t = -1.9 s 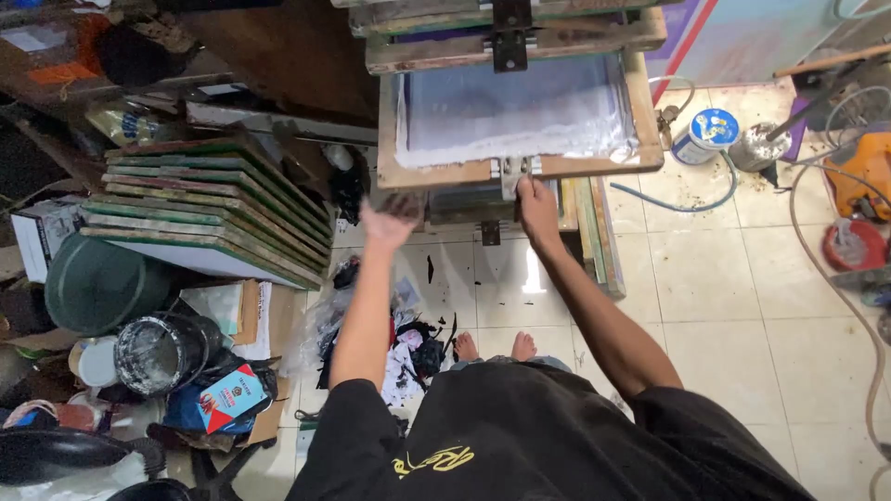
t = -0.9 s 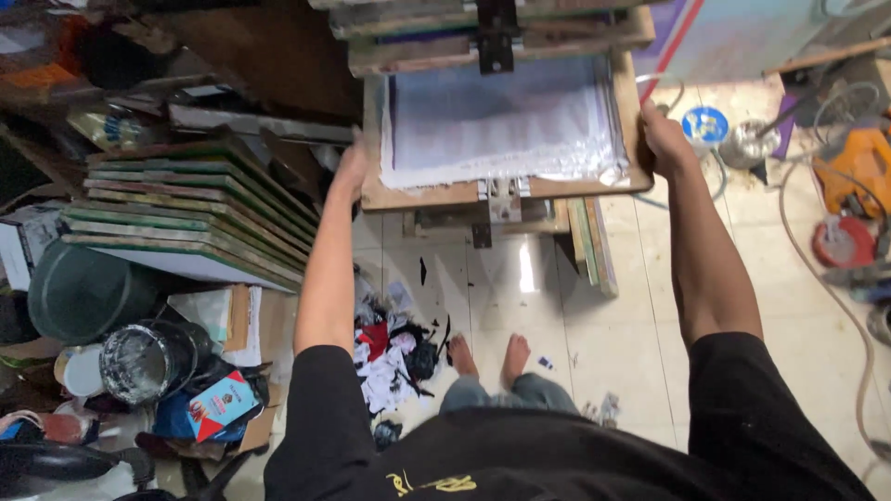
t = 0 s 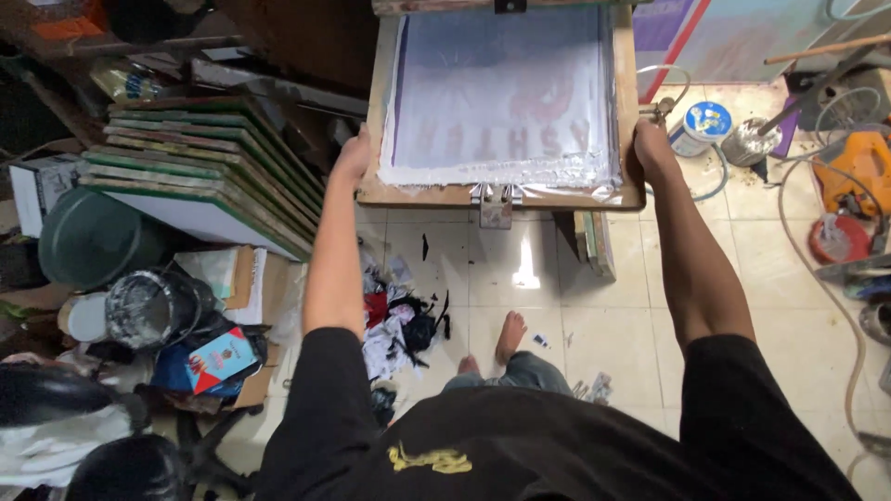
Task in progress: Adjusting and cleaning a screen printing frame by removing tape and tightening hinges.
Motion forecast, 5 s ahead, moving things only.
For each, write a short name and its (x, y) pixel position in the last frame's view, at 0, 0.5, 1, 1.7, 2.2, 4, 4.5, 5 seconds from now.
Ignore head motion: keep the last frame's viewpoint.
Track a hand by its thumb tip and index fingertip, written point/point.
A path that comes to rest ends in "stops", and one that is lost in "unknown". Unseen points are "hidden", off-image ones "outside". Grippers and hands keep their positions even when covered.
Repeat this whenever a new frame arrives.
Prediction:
wooden screen printing frame: (501, 97) (501, 132) (511, 233) (504, 327) (481, 380) (503, 312) (495, 319) (489, 317)
left hand: (363, 127)/(368, 140) (362, 188)/(372, 196) (367, 287)/(380, 285) (374, 423)/(388, 420) (366, 456)/(375, 453) unknown
right hand: (633, 119)/(640, 125) (641, 194)/(642, 202) (660, 298)/(638, 308) (648, 432)/(630, 444) (610, 460)/(595, 472) (569, 343)/(569, 346) (557, 334)/(557, 336) (555, 343)/(559, 341)

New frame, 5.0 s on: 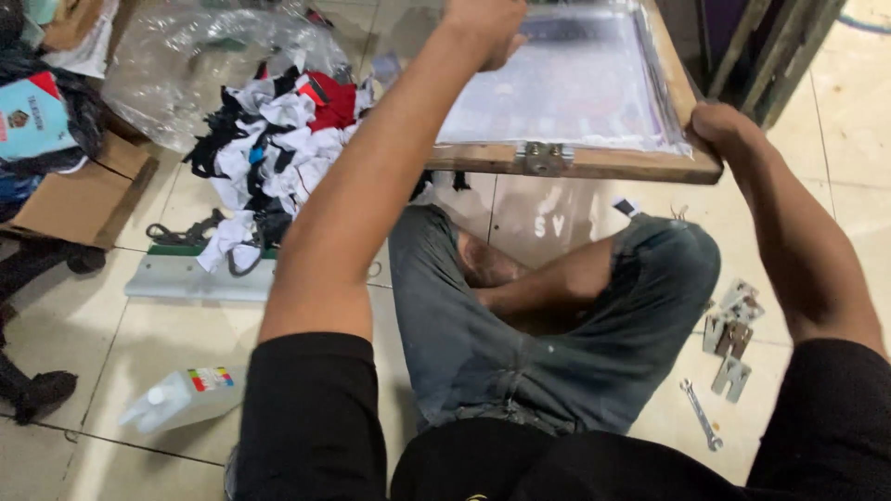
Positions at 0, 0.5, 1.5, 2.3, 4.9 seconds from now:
wooden screen printing frame: (557, 77) (552, 109) (527, 139) (521, 156) (537, 171)
small silver wrench: (700, 413) (700, 413) (700, 413) (700, 413) (698, 381)
right hand: (693, 114)/(693, 128) (680, 157)/(674, 191) (658, 187)/(657, 190) (633, 119)/(628, 132) (684, 365)/(685, 365)

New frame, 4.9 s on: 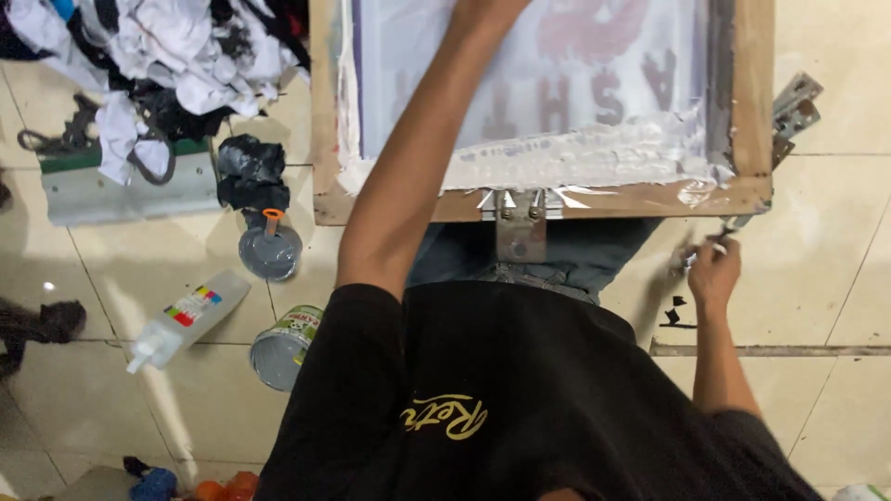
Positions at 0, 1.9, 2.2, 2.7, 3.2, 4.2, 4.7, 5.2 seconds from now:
wooden screen printing frame: (543, 28) (535, 7) (536, 9) (532, 5) (532, 2) (535, 21) (533, 25) (528, 12)
small silver wrench: (721, 239) (533, 302) (527, 311) (528, 327) (549, 360) (574, 325) (536, 285) (533, 289)
left hand: (298, 6)/outside outside outside outside (624, 8)/outside outside outside (616, 13)/outside
right hand: (712, 246)/(713, 241) (546, 270)/(524, 291) (539, 267)/(537, 302) (541, 270)/(539, 303) (556, 260)/(573, 288) (569, 232)/(611, 237) (529, 231)/(552, 227) (527, 236)/(540, 229)

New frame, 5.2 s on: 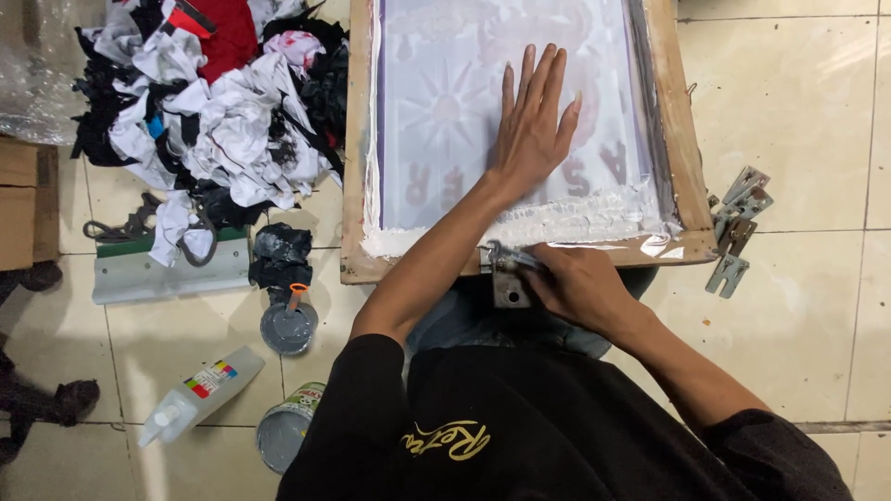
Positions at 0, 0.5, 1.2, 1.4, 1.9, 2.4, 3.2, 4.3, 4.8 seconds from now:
left hand: (577, 102)/(562, 52) (568, 101)/(549, 51) (556, 97)/(534, 48) (547, 97)/(523, 52) (553, 99)/(532, 54) stops

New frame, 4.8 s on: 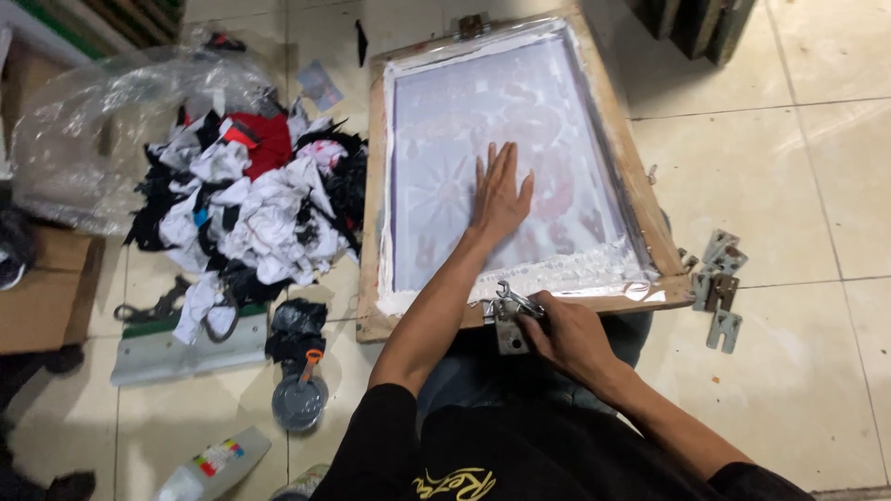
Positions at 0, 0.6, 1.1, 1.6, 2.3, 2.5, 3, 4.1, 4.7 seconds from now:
wooden screen printing frame: (504, 173) (508, 179) (512, 187) (512, 189) (510, 182) (507, 180) (501, 172) (509, 193) (501, 186)
small silver wrench: (525, 302) (548, 332) (526, 356) (511, 360) (492, 349) (483, 347) (486, 343) (533, 335) (571, 279)
left hand: (533, 176)/(515, 145) (535, 175)/(519, 144) (537, 172)/(521, 139) (539, 170)/(523, 138) (536, 167)/(519, 138) (545, 177)/(528, 149) (555, 181)/(538, 149) (554, 176)/(540, 146) (540, 169)/(524, 139)
right hand: (525, 321)/(530, 305) (560, 352)/(540, 347) (526, 377)/(516, 383) (506, 377)/(494, 385) (472, 354)/(464, 364) (461, 345)/(459, 361) (464, 343)/(457, 354) (532, 347)/(542, 377) (567, 304)/(571, 306)

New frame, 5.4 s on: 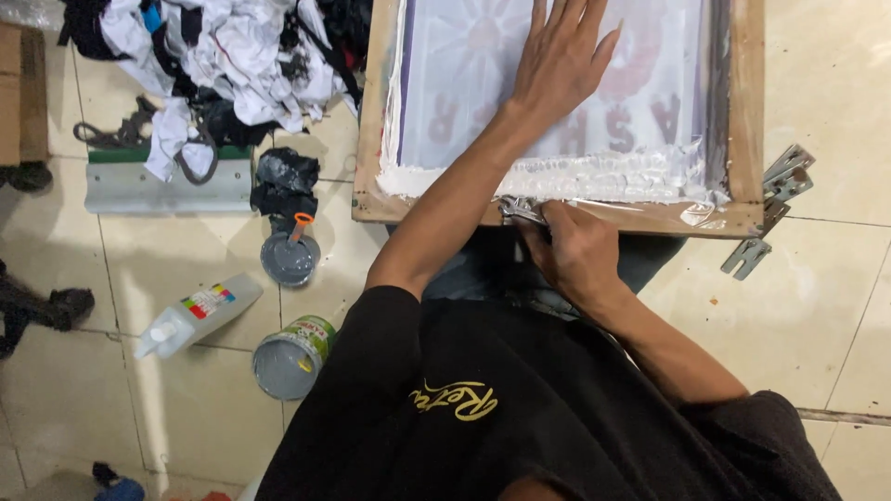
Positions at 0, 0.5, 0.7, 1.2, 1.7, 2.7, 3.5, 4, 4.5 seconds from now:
wooden screen printing frame: (560, 49) (564, 38) (568, 30) (566, 31) (568, 20) (565, 13) (566, 14) (563, 19) (566, 10)
small silver wrench: (532, 216) (532, 210) (530, 205) (525, 213) (525, 212) (519, 208) (522, 210) (533, 196) (517, 201)
right hand: (518, 218)/(545, 218) (526, 224)/(543, 211) (529, 220)/(551, 218) (524, 223)/(546, 218) (526, 220)/(544, 221) (524, 231)/(540, 214) (534, 226)/(537, 216) (532, 223)/(549, 205) (526, 225)/(533, 217)

